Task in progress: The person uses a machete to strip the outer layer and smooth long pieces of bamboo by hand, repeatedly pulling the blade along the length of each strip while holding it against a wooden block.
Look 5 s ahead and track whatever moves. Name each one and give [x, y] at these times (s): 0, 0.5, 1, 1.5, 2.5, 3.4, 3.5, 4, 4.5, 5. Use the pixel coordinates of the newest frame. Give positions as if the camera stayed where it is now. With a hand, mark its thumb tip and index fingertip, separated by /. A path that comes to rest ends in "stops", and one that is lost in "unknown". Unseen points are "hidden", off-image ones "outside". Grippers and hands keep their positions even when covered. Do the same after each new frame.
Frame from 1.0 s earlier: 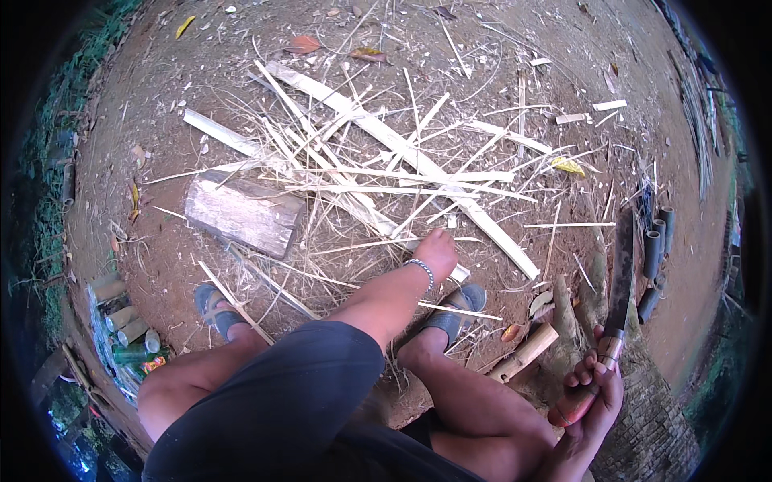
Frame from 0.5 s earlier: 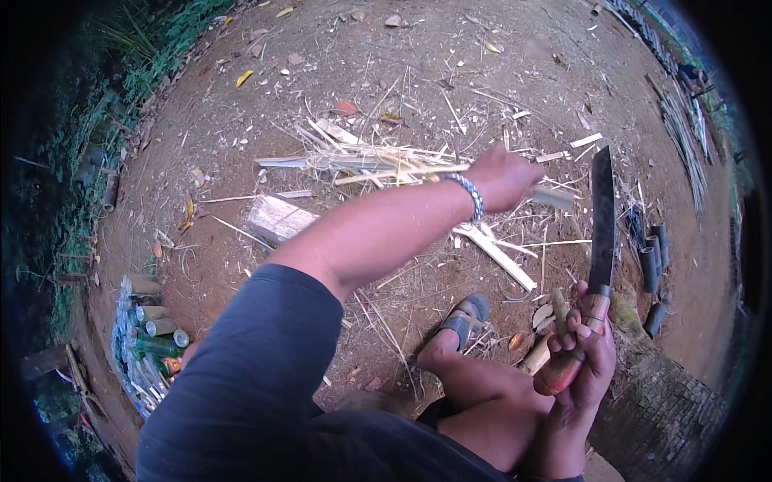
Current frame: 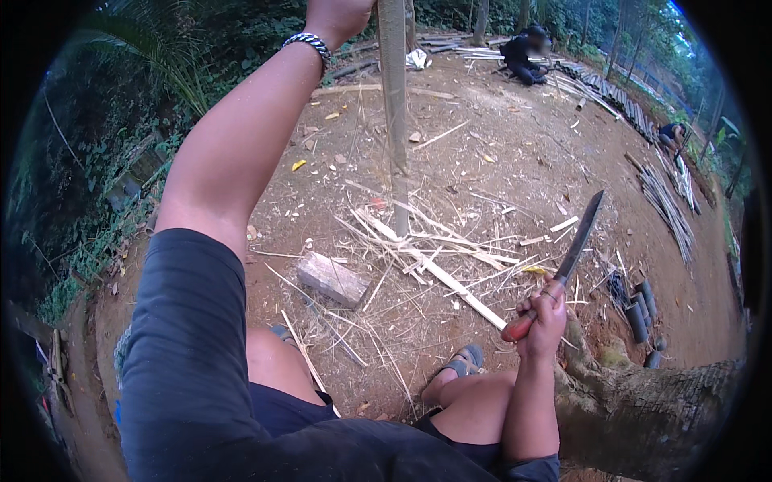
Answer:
machete with reddish wooden handle: [564, 268] [526, 254] [506, 250] [483, 253] [457, 250] [428, 239] [421, 233] [418, 226] [403, 246] [338, 265]
long wide bamboo slat: [396, 102] [352, 74] [331, 75] [307, 201] [280, 154] [283, 170] [284, 180] [242, 200] [297, 205] [316, 257]
left hand: outside outside outside [311, 120]/[296, 117] [262, 70]/[257, 60] [262, 115]/[262, 105] [268, 130]/[267, 119] [251, 200]/[243, 178] [302, 212]/[311, 190] [318, 263]/[324, 248]
right hand: [536, 297]/[547, 275] [499, 295]/[505, 280] [483, 295]/[486, 280] [465, 297]/[469, 283] [452, 290]/[455, 281] [418, 287]/[426, 276] [409, 289]/[420, 274] [396, 298]/[408, 271] [384, 361]/[391, 315] [332, 376]/[343, 338]

